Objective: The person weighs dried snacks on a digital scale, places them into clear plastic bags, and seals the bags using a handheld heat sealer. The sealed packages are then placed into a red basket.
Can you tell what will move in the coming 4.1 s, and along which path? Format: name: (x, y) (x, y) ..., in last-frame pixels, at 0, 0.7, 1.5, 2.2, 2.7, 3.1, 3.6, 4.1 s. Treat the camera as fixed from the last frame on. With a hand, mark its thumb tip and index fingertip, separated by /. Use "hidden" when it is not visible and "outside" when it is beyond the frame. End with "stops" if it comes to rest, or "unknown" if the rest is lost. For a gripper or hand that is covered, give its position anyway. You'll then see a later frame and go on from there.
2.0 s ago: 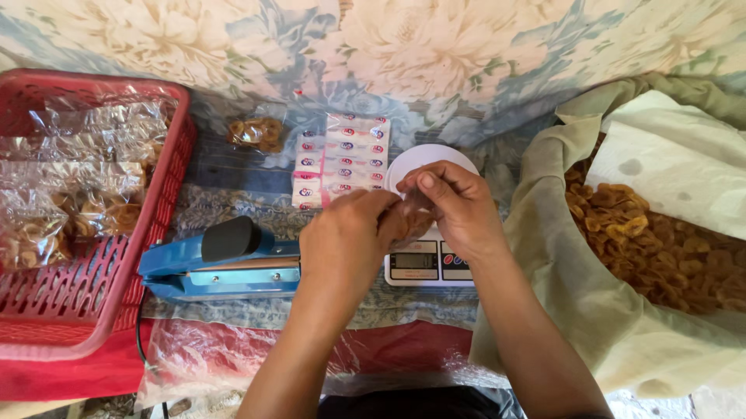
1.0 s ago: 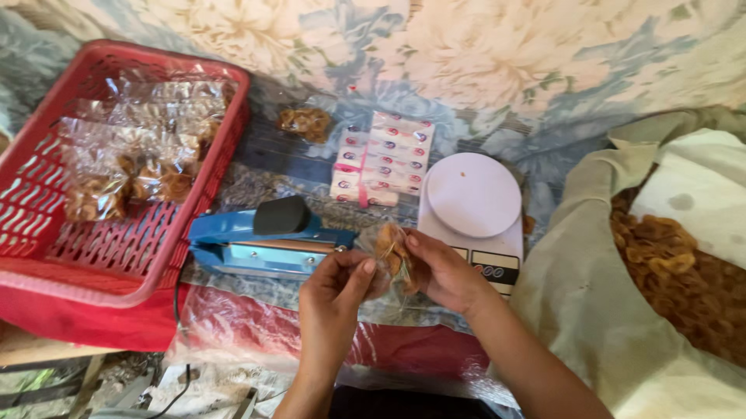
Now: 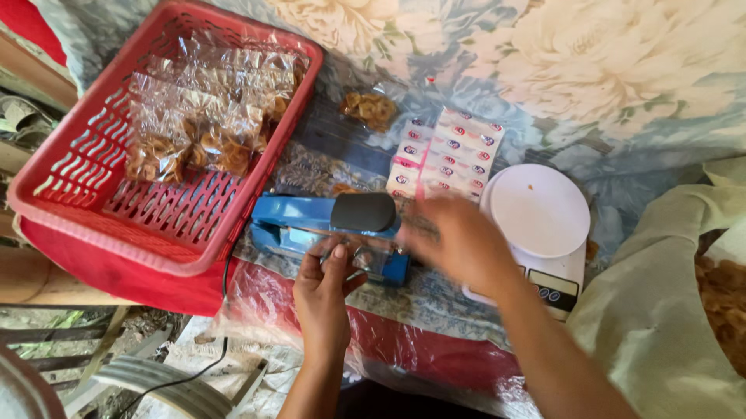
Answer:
clear bag of dried chips: (346, 192) (348, 191) (347, 195) (345, 194) (356, 195) (366, 195) (353, 193) (340, 195)
left hand: (337, 250)/(338, 242) (314, 240)/(328, 242) (310, 243)/(305, 240) (298, 245)/(300, 240) (310, 240)/(321, 252) (320, 255)/(342, 265) (336, 250)/(348, 248) (333, 253)/(348, 251)
right hand: (401, 235)/(412, 215) (378, 272)/(355, 249) (380, 257)/(380, 244) (378, 273)/(371, 262) (376, 277)/(369, 267) (379, 277)/(370, 266) (412, 241)/(422, 204) (393, 246)/(392, 215)

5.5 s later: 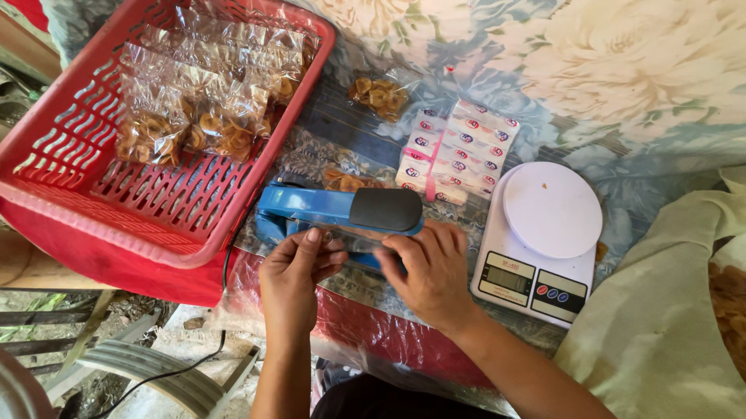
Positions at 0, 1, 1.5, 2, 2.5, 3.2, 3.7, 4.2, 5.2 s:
left hand: (310, 234)/(324, 237) (304, 233)/(318, 239) (336, 245)/(346, 249) (339, 247)/(351, 248) (343, 246)/(354, 248) (345, 250)/(356, 249) (344, 249)/(355, 250) stops
right hand: (378, 251)/(388, 237) (382, 268)/(374, 255) (381, 270)/(373, 259) (410, 271)/(403, 255) (460, 181)/(454, 163) (335, 194)/(336, 161) (344, 196)/(340, 173) (352, 199)/(344, 179) (367, 204)/(347, 173)

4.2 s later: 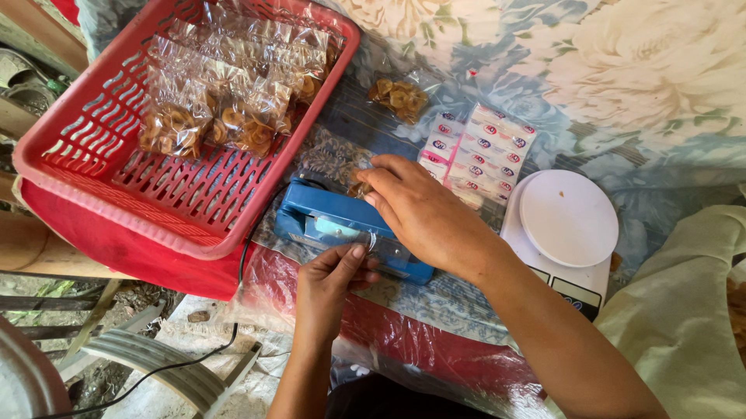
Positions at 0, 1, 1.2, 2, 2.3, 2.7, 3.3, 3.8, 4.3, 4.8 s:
right hand: (370, 198)/(363, 178) (384, 204)/(365, 173) (384, 205)/(366, 173) (384, 204)/(367, 176) (383, 204)/(367, 175) (381, 204)/(366, 174) (381, 204)/(366, 173) (382, 206)/(366, 175) (379, 203)/(367, 176) (376, 186)/(365, 163)

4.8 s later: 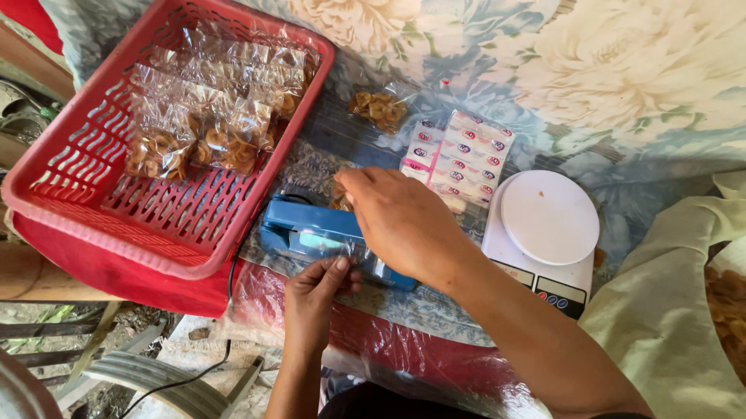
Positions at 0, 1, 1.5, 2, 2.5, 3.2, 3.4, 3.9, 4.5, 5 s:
right hand: (357, 202)/(346, 180) (380, 257)/(384, 230) (400, 257)/(389, 235) (333, 203)/(306, 178) (352, 217)/(333, 195) (370, 230)/(342, 210) (372, 233)/(344, 212) (374, 234)/(341, 205) stops

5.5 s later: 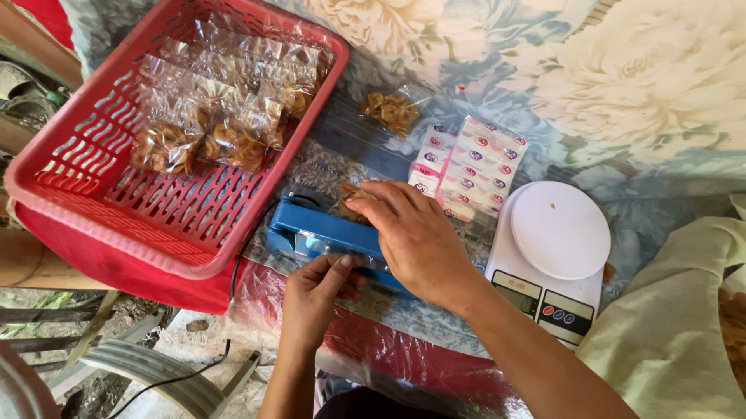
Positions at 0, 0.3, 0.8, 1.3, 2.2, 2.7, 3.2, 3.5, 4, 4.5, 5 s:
clear bag of dried chips: (351, 201) (349, 202) (347, 198) (345, 201) (348, 203) (347, 203) (357, 195) (429, 235) (566, 255) (553, 262) (551, 269)
left hand: (346, 259)/(358, 263) (346, 259)/(358, 264) (344, 259)/(357, 262) (344, 258)/(358, 260) (338, 250)/(357, 255) (348, 248)/(360, 253) (357, 249)/(373, 251) (403, 246)/(417, 247) (540, 292)/(493, 210) (532, 257)/(527, 240) (525, 267)/(524, 251)
right hand: (384, 234)/(356, 201) (384, 235)/(356, 201) (382, 237)/(353, 205) (379, 234)/(356, 206) (361, 209)/(346, 195) (358, 205)/(343, 191) (433, 255)/(439, 207) (434, 252)/(427, 218) (600, 223)/(581, 227) (571, 244)/(560, 229) (612, 227)/(595, 226)

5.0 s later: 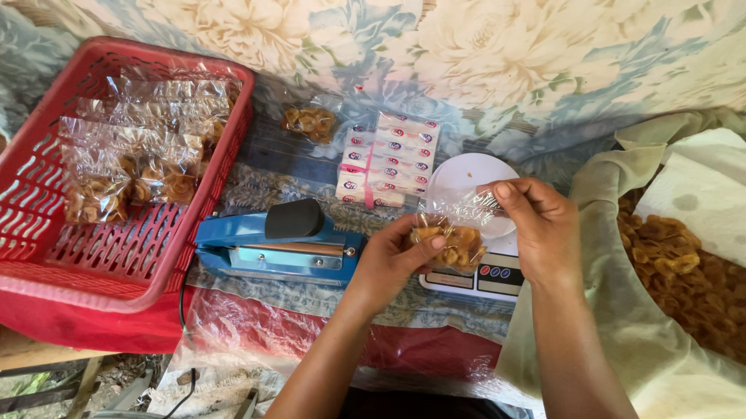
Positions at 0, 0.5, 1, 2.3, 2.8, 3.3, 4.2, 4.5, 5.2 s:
clear bag of dried chips: (452, 235) (451, 219) (448, 222) (161, 208) stops
empty clear plastic bag: hidden hidden hidden hidden hidden (416, 217) (463, 198) (466, 218) (521, 231)
left hand: (440, 239)/(443, 226) (432, 217)/(442, 208) (443, 229)/(442, 203) (137, 144)/(93, 126) (428, 257)/(436, 237) (428, 259)/(428, 242) (446, 231)/(455, 215) (434, 188)/(440, 174) (519, 218)/(521, 215)
right hand: (502, 186)/(492, 189) (464, 222)/(459, 204) (480, 208)/(462, 205) (422, 206)/(416, 198) (405, 206)/(405, 182) (413, 202)/(414, 197) (477, 164)/(478, 157) (490, 241)/(478, 232) (537, 220)/(531, 227)

